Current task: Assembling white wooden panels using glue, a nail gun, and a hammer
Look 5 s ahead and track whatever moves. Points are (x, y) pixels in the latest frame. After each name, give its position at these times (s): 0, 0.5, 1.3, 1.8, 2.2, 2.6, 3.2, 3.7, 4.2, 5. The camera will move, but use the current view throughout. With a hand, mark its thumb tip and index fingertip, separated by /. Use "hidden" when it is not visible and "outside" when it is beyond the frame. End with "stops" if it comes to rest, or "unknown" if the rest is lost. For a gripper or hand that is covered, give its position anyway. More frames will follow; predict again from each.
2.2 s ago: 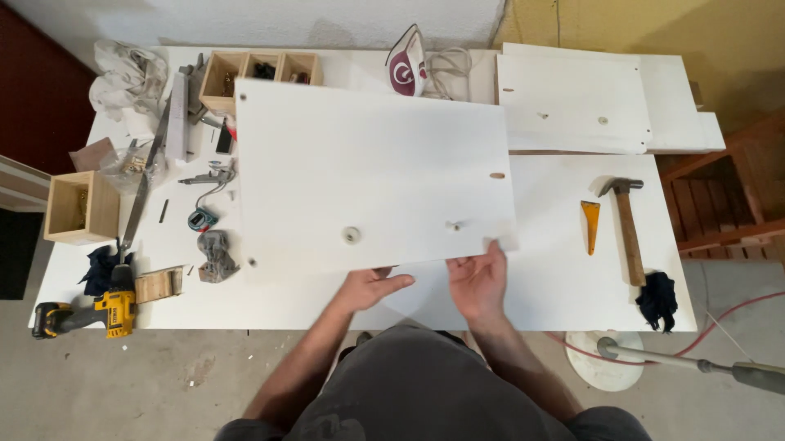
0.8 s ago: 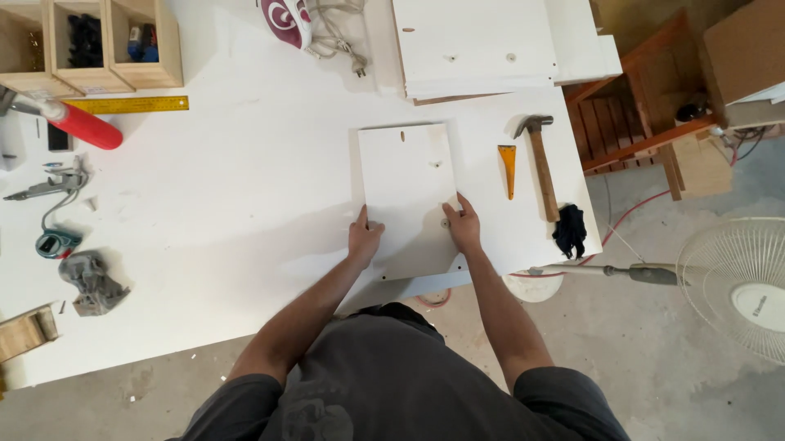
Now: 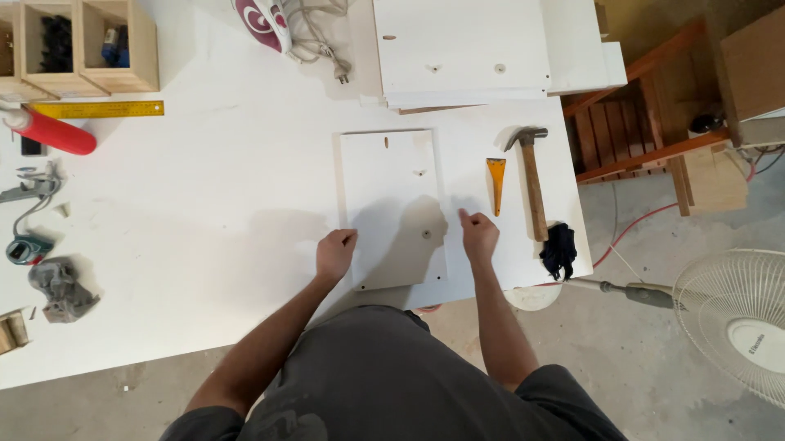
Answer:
gray rag: (61, 289) (61, 289) (387, 229) (451, 118) (420, 133) (427, 191) (439, 240) (355, 141) (448, 307) (163, 310)
left hand: (356, 239)/(348, 232) (112, 265)/(81, 250) (371, 254)/(375, 230) (383, 262)/(389, 229) (384, 266)/(389, 230) (384, 268)/(389, 230) (384, 269)/(384, 233) (355, 310)/(353, 278) (315, 315)/(314, 291) (166, 319)/(150, 306)
right hand: (459, 215)/(461, 218) (393, 252)/(393, 248) (401, 228)/(394, 213) (446, 127)/(446, 122) (428, 143)/(422, 135) (430, 200)/(429, 192) (439, 240)/(438, 229) (355, 154)/(351, 143) (442, 307)/(447, 298) (304, 296)/(313, 298)

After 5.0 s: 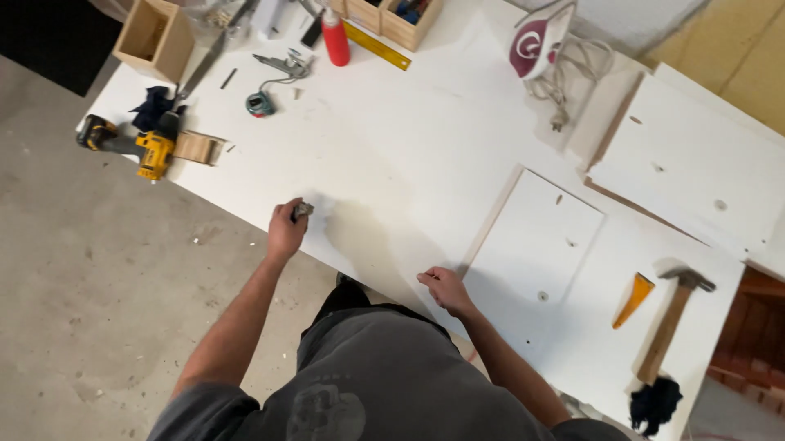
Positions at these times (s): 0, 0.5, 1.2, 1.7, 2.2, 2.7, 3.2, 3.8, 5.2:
gray rag: (302, 209) (235, 166) stops
red glue bottle: (335, 39) (335, 39) (335, 39) (335, 39) (335, 39) (340, 44) (393, 179) (546, 331) (505, 304)
left hand: (306, 218)/(302, 200) (300, 171)/(293, 141) (253, 104)/(252, 108) (234, 25)/(237, 25) (236, 31)/(234, 32) (222, 10)/(223, 5) (285, 131)/(292, 128) (399, 266)/(399, 270) (445, 309)/(459, 296)
right hand: (418, 274)/(421, 281) (356, 184)/(339, 192) (342, 157)/(347, 163) (349, 153)/(349, 162) (349, 148)/(350, 158) (315, 42)/(341, 36) (384, 182)/(417, 182) (543, 317)/(561, 317) (515, 293)/(515, 296)

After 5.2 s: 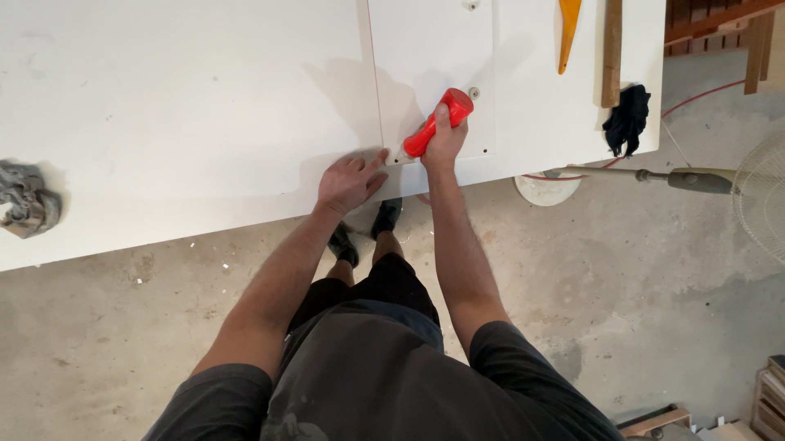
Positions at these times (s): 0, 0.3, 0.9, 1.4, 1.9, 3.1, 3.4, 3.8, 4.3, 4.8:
red glue bottle: (437, 124) (435, 122) (434, 122) (443, 127) (542, 115) (557, 118) stops
left hand: (384, 173)/(388, 150) (384, 173)/(388, 151) (384, 173)/(387, 151) (382, 173)/(386, 148) (353, 187)/(361, 170) (386, 176)/(400, 193) (388, 171)/(403, 193) (390, 181)/(392, 168) (379, 179)/(390, 158) (380, 179)/(391, 158)
right hand: (440, 102)/(443, 106) (436, 103)/(442, 106) (436, 101)/(441, 105) (442, 112)/(454, 110) (552, 115)/(532, 119) (379, 217)/(380, 208) (384, 205)/(386, 196) (399, 166)/(399, 161) (400, 161)/(406, 168) (398, 168)/(406, 163)

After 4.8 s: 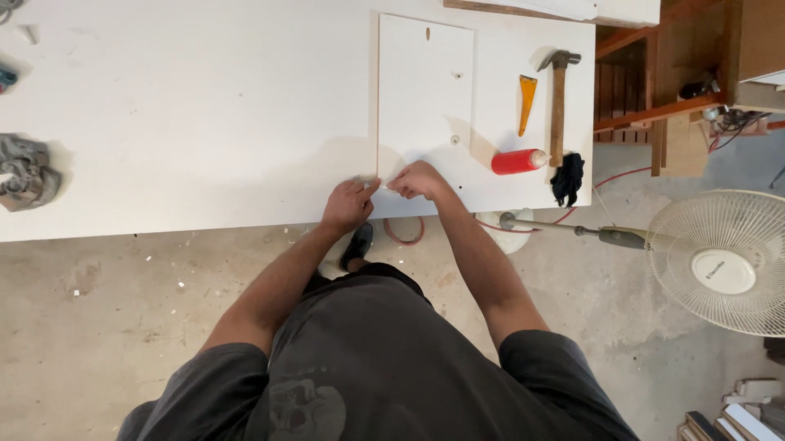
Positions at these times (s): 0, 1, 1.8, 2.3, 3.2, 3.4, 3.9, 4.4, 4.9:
red glue bottle: (518, 160) (527, 153) (514, 147) (503, 147) (498, 149) (502, 153) (523, 151) (532, 150) (532, 150)
small wooden dowel: (390, 186) (388, 167) stops
small wooden dowel: hidden hidden hidden hidden hidden hidden hidden (435, 193) (461, 181)
left hand: (368, 197)/(381, 179) (387, 239)/(397, 234) (419, 181)/(429, 163) (420, 180)/(432, 162) (419, 181)/(431, 164) (419, 182)/(430, 165) (421, 192)/(426, 186) (433, 182)/(441, 177) (422, 179)/(428, 166)
right hand: (388, 186)/(394, 184) (495, 156)/(516, 151) (501, 133)/(508, 134) (497, 131)/(498, 135) (493, 137)/(498, 139) (513, 142)/(507, 148) (528, 152)/(511, 153) (437, 198)/(444, 187) (464, 183)/(464, 179)

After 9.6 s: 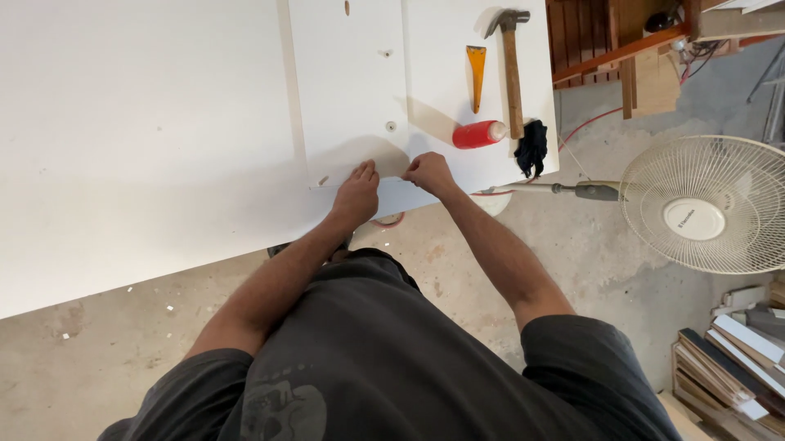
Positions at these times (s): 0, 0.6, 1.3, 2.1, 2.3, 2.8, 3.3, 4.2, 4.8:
white wooden panel: (351, 88) (351, 88) (351, 88) (351, 88) (351, 88) (351, 88) (351, 88) (353, 96) (369, 110)
black cloth: (531, 148) (531, 148) (531, 148) (443, 193) (430, 197) (416, 236) (536, 169) (544, 173) (544, 173)
left hand: (371, 193)/(376, 174) (371, 193)/(375, 173) (308, 174)/(301, 171) (292, 207)/(289, 206) (291, 207)/(287, 205) (287, 214)/(286, 210) (292, 205)/(287, 202) (317, 172)/(302, 167) (297, 199)/(286, 170)
right hand: (406, 180)/(407, 181) (406, 179)/(407, 179) (460, 188)/(456, 189) (430, 202)/(435, 190) (404, 203)/(413, 189) (436, 227)/(428, 213) (545, 161)/(546, 153) (411, 131)/(413, 113) (341, 208)/(298, 209)

